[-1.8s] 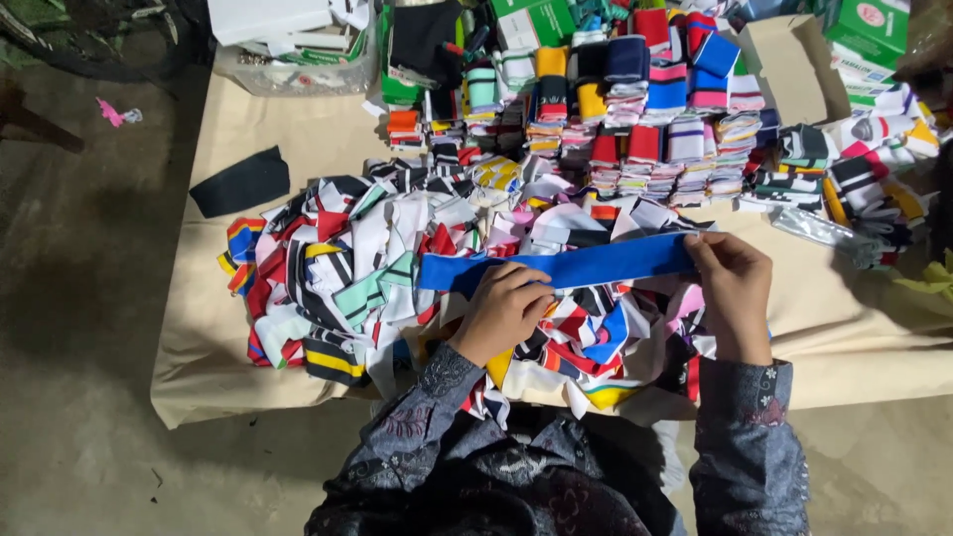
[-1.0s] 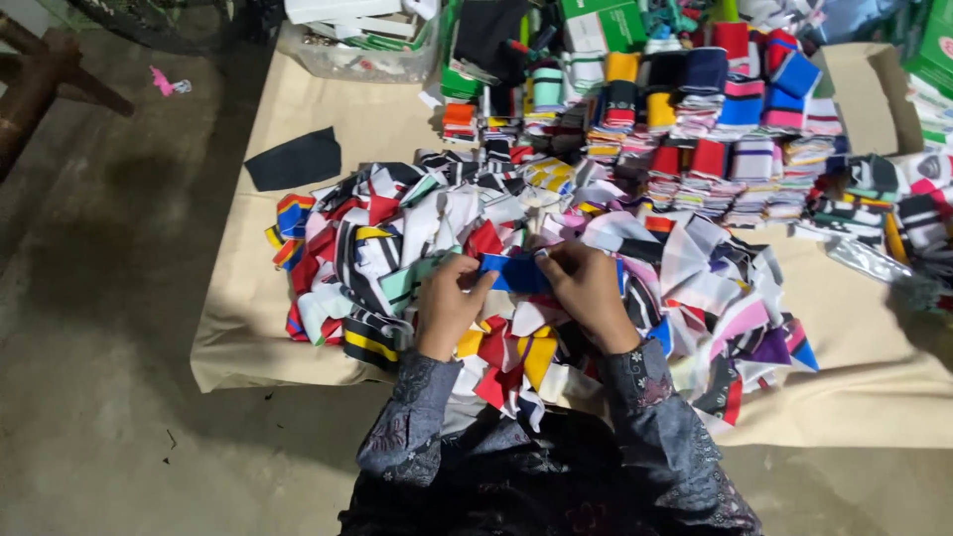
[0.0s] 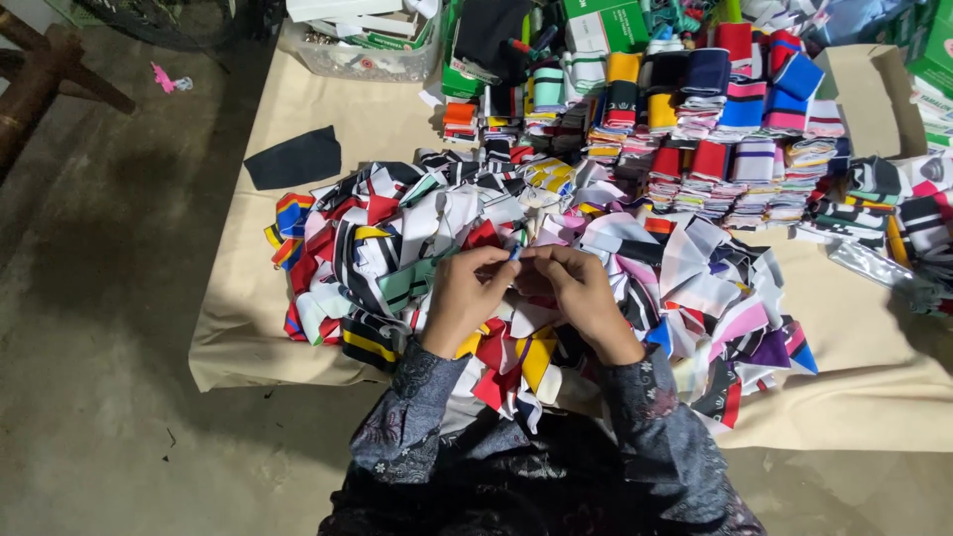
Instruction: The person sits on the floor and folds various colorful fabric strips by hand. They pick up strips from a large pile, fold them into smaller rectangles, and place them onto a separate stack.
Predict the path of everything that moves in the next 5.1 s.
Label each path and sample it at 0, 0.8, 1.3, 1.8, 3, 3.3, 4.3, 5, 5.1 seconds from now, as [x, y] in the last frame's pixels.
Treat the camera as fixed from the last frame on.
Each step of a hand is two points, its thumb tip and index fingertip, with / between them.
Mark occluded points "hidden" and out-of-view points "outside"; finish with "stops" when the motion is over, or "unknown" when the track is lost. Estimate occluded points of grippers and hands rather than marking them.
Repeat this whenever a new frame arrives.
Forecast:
blue fabric strip: [517, 255] [591, 293] [576, 309] [561, 319] [568, 262] [567, 272] [576, 270] [617, 277] [590, 284]
left hand: [515, 263]/[513, 256] [572, 274]/[572, 264] [551, 294]/[541, 286] [546, 300]/[541, 284] [551, 264]/[557, 244] [549, 273]/[555, 252] [544, 278]/[558, 259] [588, 287]/[604, 276] [579, 261]/[591, 269]
right hand: [534, 259]/[511, 260] [582, 282]/[587, 289] [558, 295]/[555, 294] [539, 318]/[557, 340] [608, 287]/[604, 272] [606, 295]/[601, 272] [625, 281]/[614, 258] [657, 243]/[660, 238] [623, 267]/[624, 252]

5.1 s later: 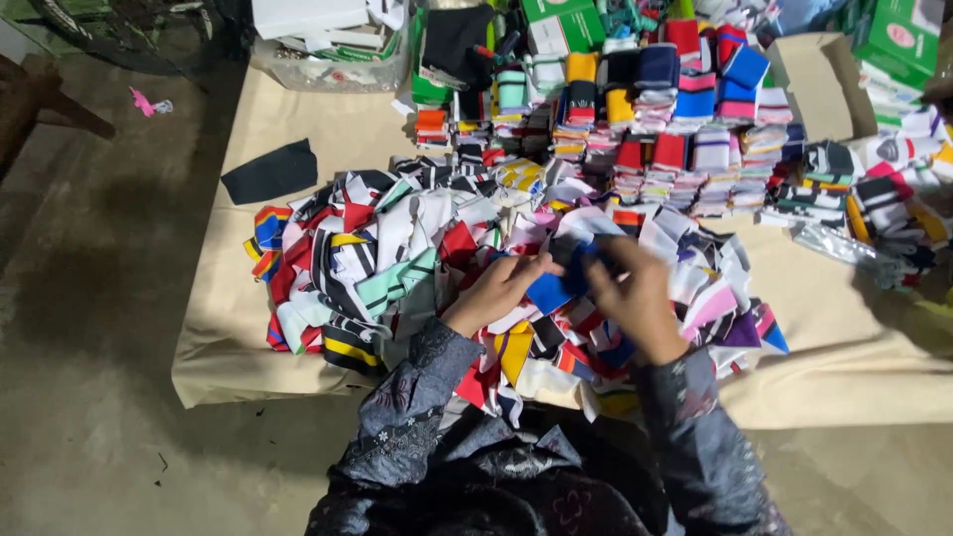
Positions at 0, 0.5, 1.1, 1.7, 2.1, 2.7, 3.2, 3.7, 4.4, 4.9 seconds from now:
blue fabric strip: [560, 281] [530, 279] [557, 283] [560, 269] [563, 274] [557, 271] [553, 276] [548, 278] [554, 277] [553, 272]
left hand: [546, 259]/[561, 266] [532, 279]/[536, 272] [540, 285]/[562, 276] [539, 270]/[552, 260] [541, 273]/[555, 261] [548, 280]/[544, 274] [546, 278]/[542, 271] [550, 286]/[551, 283] [542, 270]/[535, 244] [536, 261]/[536, 245]
right hand: [592, 263]/[591, 249] [605, 320]/[604, 313] [571, 304]/[561, 282] [582, 290]/[583, 278] [591, 311]/[588, 261] [566, 291]/[565, 271] [565, 278]/[557, 274] [564, 277]/[553, 280] [563, 277]/[555, 263] [570, 266]/[570, 257]

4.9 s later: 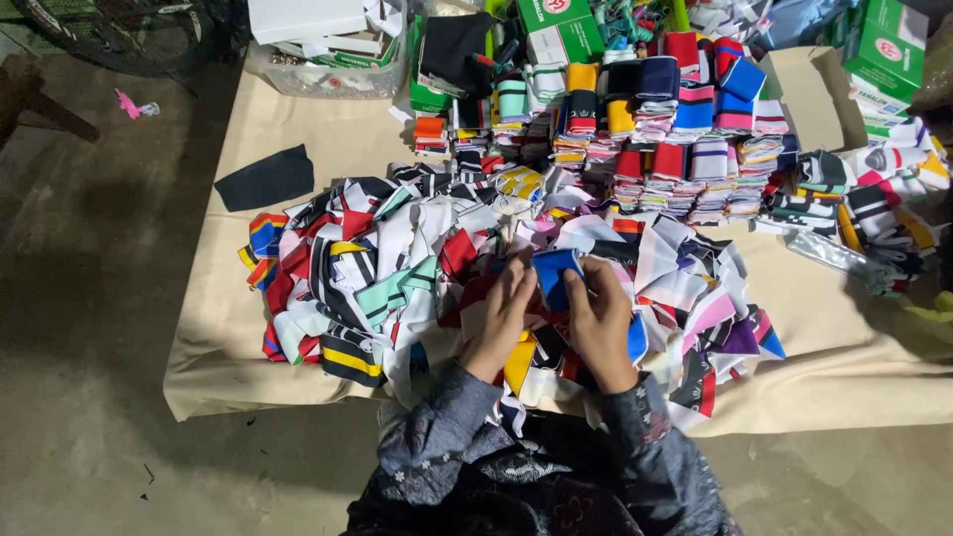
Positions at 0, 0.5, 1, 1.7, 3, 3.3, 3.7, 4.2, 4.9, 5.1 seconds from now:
blue fabric strip: [555, 277] [550, 287] [556, 292] [549, 293] [543, 314] [533, 323] [528, 320] [523, 326] [522, 324] [533, 313]
left hand: [540, 266]/[537, 249] [552, 286]/[550, 251] [545, 281]/[536, 265] [544, 282]/[537, 273] [538, 301]/[547, 275] [516, 305]/[525, 293] [509, 301]/[512, 292] [506, 301]/[509, 295] [513, 301]/[514, 293] [530, 292]/[533, 286]
right hand: [572, 270]/[572, 262] [559, 277]/[545, 270] [570, 276]/[555, 279] [561, 276]/[545, 282] [546, 295]/[535, 302] [569, 346]/[568, 348] [597, 318]/[628, 304] [552, 310]/[541, 295] [662, 314]/[699, 313] [636, 328]/[638, 313]

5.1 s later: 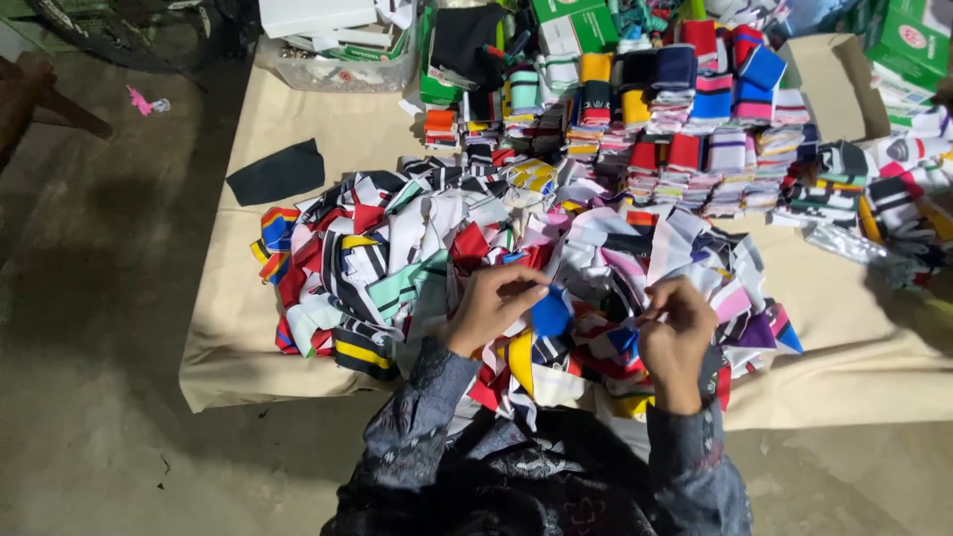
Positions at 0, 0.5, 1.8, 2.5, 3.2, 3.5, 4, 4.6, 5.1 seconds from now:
blue fabric strip: [549, 311] [561, 251] [553, 255] [574, 257] [559, 239] [569, 238] [569, 247] stops
left hand: [546, 290]/[549, 284] [540, 241]/[539, 232] [541, 250]/[548, 241] [586, 260]/[583, 248] [559, 242]/[559, 223] [562, 246]/[555, 228] [561, 247]/[558, 233] [553, 248]/[559, 233] [554, 238]/[559, 232]
right hand: [654, 327]/[657, 312] [563, 249]/[572, 245] [575, 262]/[569, 245] [595, 243]/[596, 232] [583, 226]/[578, 245] [578, 244]/[582, 249] [577, 249]/[576, 240] [588, 248]/[573, 231] [594, 247]/[578, 241]

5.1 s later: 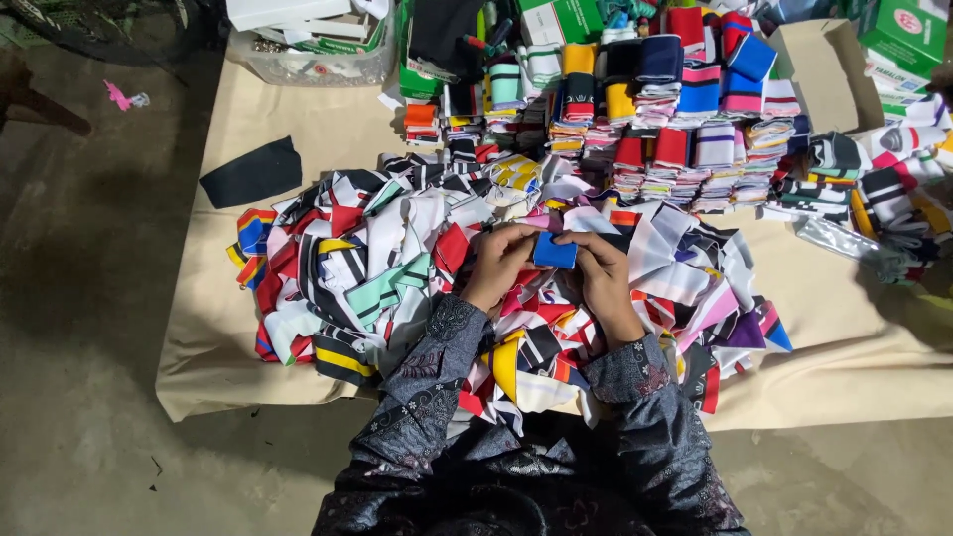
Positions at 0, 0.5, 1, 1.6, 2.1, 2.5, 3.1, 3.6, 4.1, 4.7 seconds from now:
blue fabric strip: [555, 252] [555, 246] [555, 249] [559, 246] [570, 241] [541, 231] [409, 108] [429, 124] stops
left hand: [538, 238]/[543, 232] [544, 243]/[553, 228] [540, 241]/[547, 230] [552, 240]/[550, 233] [559, 236]/[562, 230] [537, 227]/[533, 227] [398, 99]/[395, 104] [420, 110]/[413, 114] [449, 135]/[436, 94] [449, 139]/[443, 112]

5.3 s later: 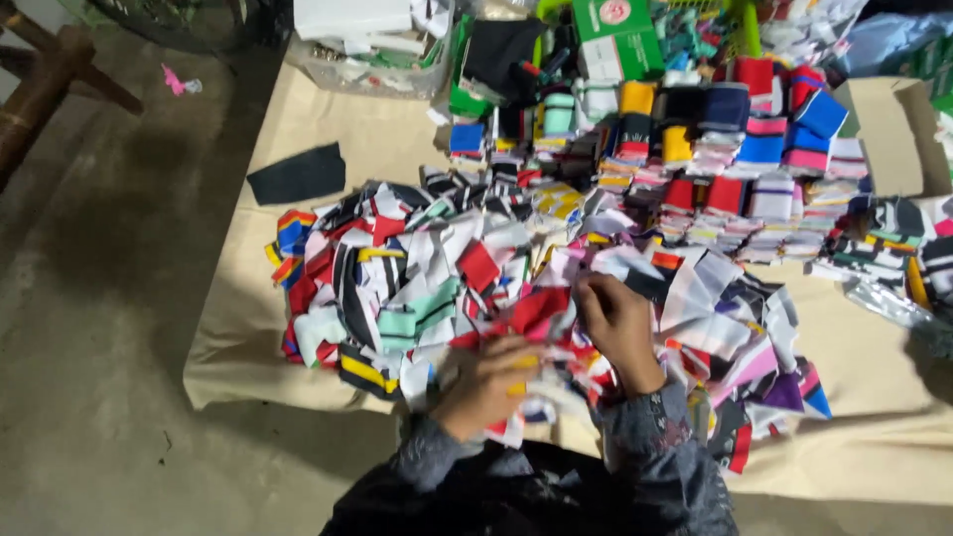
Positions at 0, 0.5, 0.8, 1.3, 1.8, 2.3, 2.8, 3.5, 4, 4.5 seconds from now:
yellow and white striped fabric strip: [557, 203] [557, 203] [557, 203] [556, 204] [568, 272] [525, 323] [561, 339] [569, 306] [549, 326] [548, 311]
left hand: [543, 390]/[553, 370] [518, 366]/[527, 338] [556, 383]/[568, 324] [556, 237]/[557, 207] [567, 331]/[561, 321] [491, 370]/[493, 369] [539, 396]/[539, 398] [536, 291]/[528, 322] [545, 290]/[544, 301] [533, 227]/[537, 240]
right hand: [583, 287]/[577, 284] [765, 363]/[791, 362] [630, 417]/[657, 380] [573, 412]/[596, 371] [573, 414]/[598, 371] [592, 411]/[606, 380] [575, 366]/[565, 372] [628, 342]/[620, 321] [542, 378]/[542, 370] [590, 361]/[573, 369]

